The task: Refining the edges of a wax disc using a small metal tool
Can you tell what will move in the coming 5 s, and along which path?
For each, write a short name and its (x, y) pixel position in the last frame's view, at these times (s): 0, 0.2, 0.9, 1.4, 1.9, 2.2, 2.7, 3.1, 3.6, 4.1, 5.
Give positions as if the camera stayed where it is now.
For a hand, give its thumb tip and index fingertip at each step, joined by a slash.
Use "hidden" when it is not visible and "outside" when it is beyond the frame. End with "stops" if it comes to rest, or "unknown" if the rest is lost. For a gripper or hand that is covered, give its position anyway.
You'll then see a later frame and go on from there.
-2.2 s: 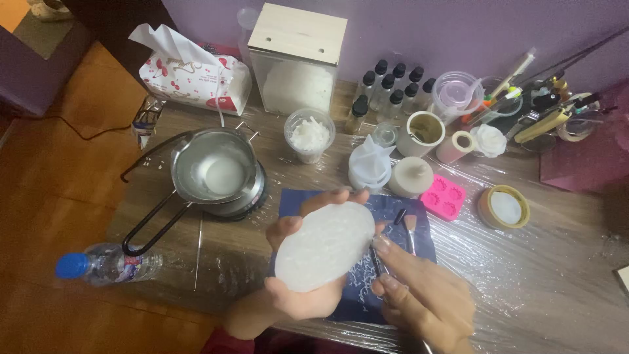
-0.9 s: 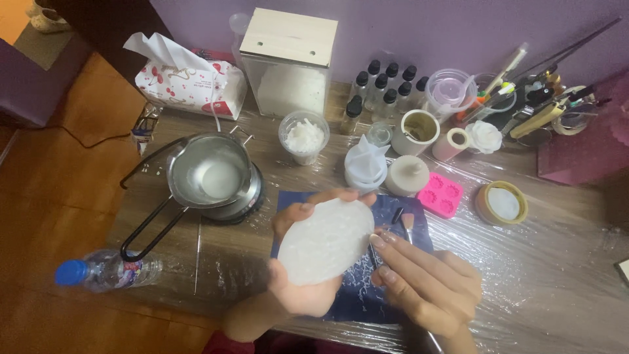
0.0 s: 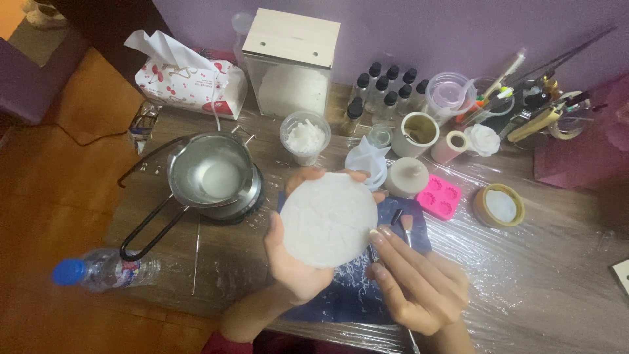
white wax disc: (328, 220) (328, 220) (323, 228) (333, 238) (334, 239) (336, 240) (335, 243) (337, 245) (336, 245) (337, 248) (336, 255)
long metal sculpting tool: (410, 334) (413, 337) (468, 315) (454, 314) (445, 314) (445, 318) (453, 311) (464, 307) (473, 305) (472, 309) (481, 305)
left hand: (273, 217)/(320, 181) (274, 217)/(321, 181) (268, 236)/(314, 196) (278, 247)/(333, 205) (285, 254)/(340, 209) (288, 253)/(340, 211) (285, 260)/(336, 216) (285, 260)/(336, 218) (285, 261)/(335, 219) (284, 271)/(333, 226) (284, 281)/(331, 236)
right hand: (374, 264)/(381, 269) (377, 265)/(385, 261) (445, 314)/(443, 303) (398, 275)/(392, 269) (393, 271)/(380, 265) (382, 280)/(374, 273) (403, 268)/(387, 266) (404, 274)/(390, 270) (409, 274)/(392, 267) (401, 284)/(377, 278) (402, 273)/(385, 266)

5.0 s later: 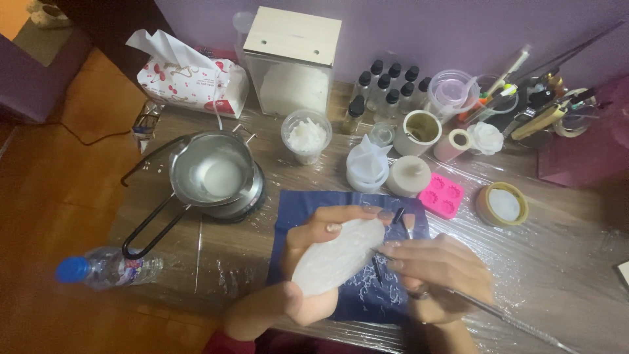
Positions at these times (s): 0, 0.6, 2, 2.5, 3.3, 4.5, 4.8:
white wax disc: (338, 257) (340, 265) (334, 258) (337, 229) (336, 223) (343, 238) (344, 241)
long metal sculpting tool: (486, 308) (499, 288) (457, 269) (453, 229) (475, 267) (444, 317) (435, 321)
left hand: (286, 283)/(333, 237) (290, 315)/(333, 262) (291, 317)/(315, 261) (304, 266)/(321, 219) (288, 234)/(330, 193) (297, 254)/(338, 209) (299, 258)/(341, 214)
right hand: (405, 275)/(388, 267) (407, 264)/(389, 260) (396, 246)/(375, 249) (412, 248)/(397, 245) (440, 263)/(406, 256) (396, 281)/(378, 268) (390, 284)/(375, 271)

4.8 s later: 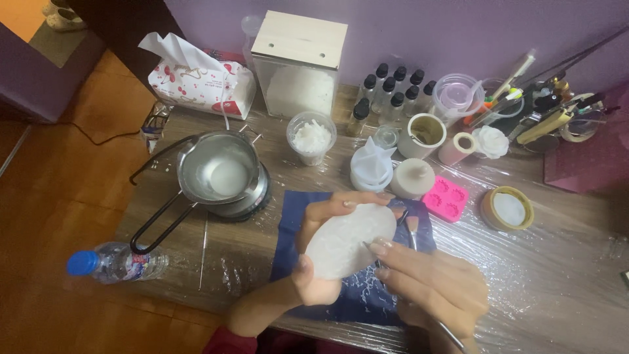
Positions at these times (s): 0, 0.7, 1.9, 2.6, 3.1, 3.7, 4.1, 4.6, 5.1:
white wax disc: (350, 241) (358, 244) (357, 248) (346, 241) (355, 246) (359, 248) (362, 248) (372, 247) (371, 247)
long metal sculpting tool: (439, 323) (457, 320) (495, 308) (509, 315) (473, 306) (466, 319) (463, 308) (443, 336) (478, 311)
left hand: (305, 256)/(347, 214) (314, 254)/(361, 216) (309, 250)/(366, 216) (301, 252)/(352, 210) (309, 251)/(365, 215) (314, 256)/(371, 219) (317, 263)/(379, 219) (345, 274)/(383, 221) (337, 258)/(383, 218)
right hand: (394, 285)/(380, 272) (400, 271)/(392, 272) (439, 284)/(447, 294) (459, 325)/(475, 305) (430, 292)/(404, 276) (430, 301)/(400, 285) (422, 275)/(407, 276) (398, 286)/(394, 273) (434, 278)/(423, 269)

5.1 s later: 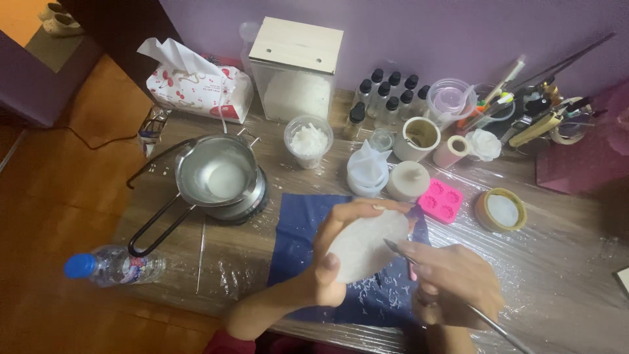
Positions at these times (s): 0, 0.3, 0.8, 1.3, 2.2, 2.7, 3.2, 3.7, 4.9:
white wax disc: (367, 246) (368, 250) (368, 249) (377, 254) (375, 258) (373, 259) (366, 252) (367, 259) (372, 261)
long metal sculpting tool: (472, 308) (464, 308) (492, 296) (474, 316) (475, 318) (471, 322) (498, 305) (478, 313) (490, 314)
left hand: (334, 256)/(378, 217) (336, 262)/(381, 222) (327, 247)/(378, 219) (342, 259)/(399, 224) (340, 259)/(397, 227) (336, 272)/(389, 229) (333, 281)/(373, 234) (330, 281)/(376, 239) (337, 279)/(391, 238)
right hand: (429, 277)/(418, 268) (423, 280)/(410, 269) (440, 284)/(425, 272) (426, 270)/(410, 270) (430, 271)/(409, 278) (420, 284)/(404, 282) (433, 287)/(418, 277) (425, 284)/(409, 272) (429, 283)/(409, 278)

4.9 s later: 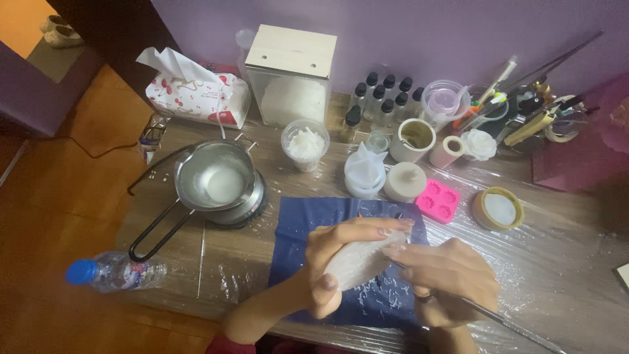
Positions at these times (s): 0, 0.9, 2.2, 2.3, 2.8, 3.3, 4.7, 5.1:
white wax disc: (364, 260) (365, 260) (362, 254) (362, 254) (363, 255) (359, 250) (352, 251) (352, 250)
long metal sculpting tool: (482, 310) (479, 311) (480, 299) (479, 301) (494, 299) (467, 323) (456, 325) (475, 317)
left hand: (329, 278)/(383, 237) (329, 276)/(385, 239) (322, 252)/(377, 225) (322, 252)/(377, 225) (322, 251)/(378, 227) (319, 254)/(373, 223) (314, 257)/(364, 224) (313, 257)/(363, 224)
right hand: (421, 281)/(403, 277) (419, 283)/(399, 280) (420, 276)/(414, 273) (417, 272)/(412, 274) (437, 282)/(427, 281) (417, 291)/(397, 299) (412, 304)/(396, 297) (431, 297)/(408, 295)

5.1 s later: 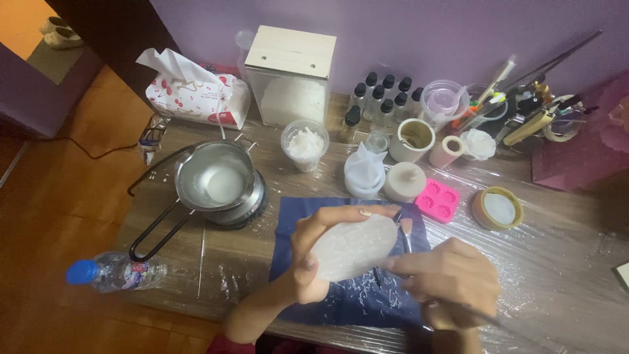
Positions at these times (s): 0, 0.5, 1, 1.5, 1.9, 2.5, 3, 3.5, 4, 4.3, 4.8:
white wax disc: (353, 248) (355, 251) (359, 253) (346, 241) (349, 240) (337, 212) (354, 198) (358, 220) (357, 228) (356, 230) (353, 226)
long metal sculpting tool: (476, 314) (454, 322) (479, 316) (526, 267) (547, 256) (463, 306) (466, 296) (430, 290) (426, 291) (421, 294) (410, 289)
left hand: (314, 254)/(364, 221) (317, 264)/(367, 227) (319, 264)/(373, 231) (300, 242)/(351, 210) (303, 240)/(353, 207) (328, 222)/(331, 164) (352, 201)/(351, 162) (379, 252)/(349, 185) (380, 250)/(348, 205) (380, 251)/(344, 207) (381, 247)/(342, 200)
right hand: (431, 295)/(409, 293) (409, 292)/(391, 286) (424, 291)/(399, 277) (452, 251)/(499, 259) (465, 242)/(492, 250) (406, 267)/(406, 252) (438, 261)/(434, 241) (405, 263)/(408, 261) (397, 264)/(398, 259) (397, 267)/(396, 262) (392, 267)/(395, 256)

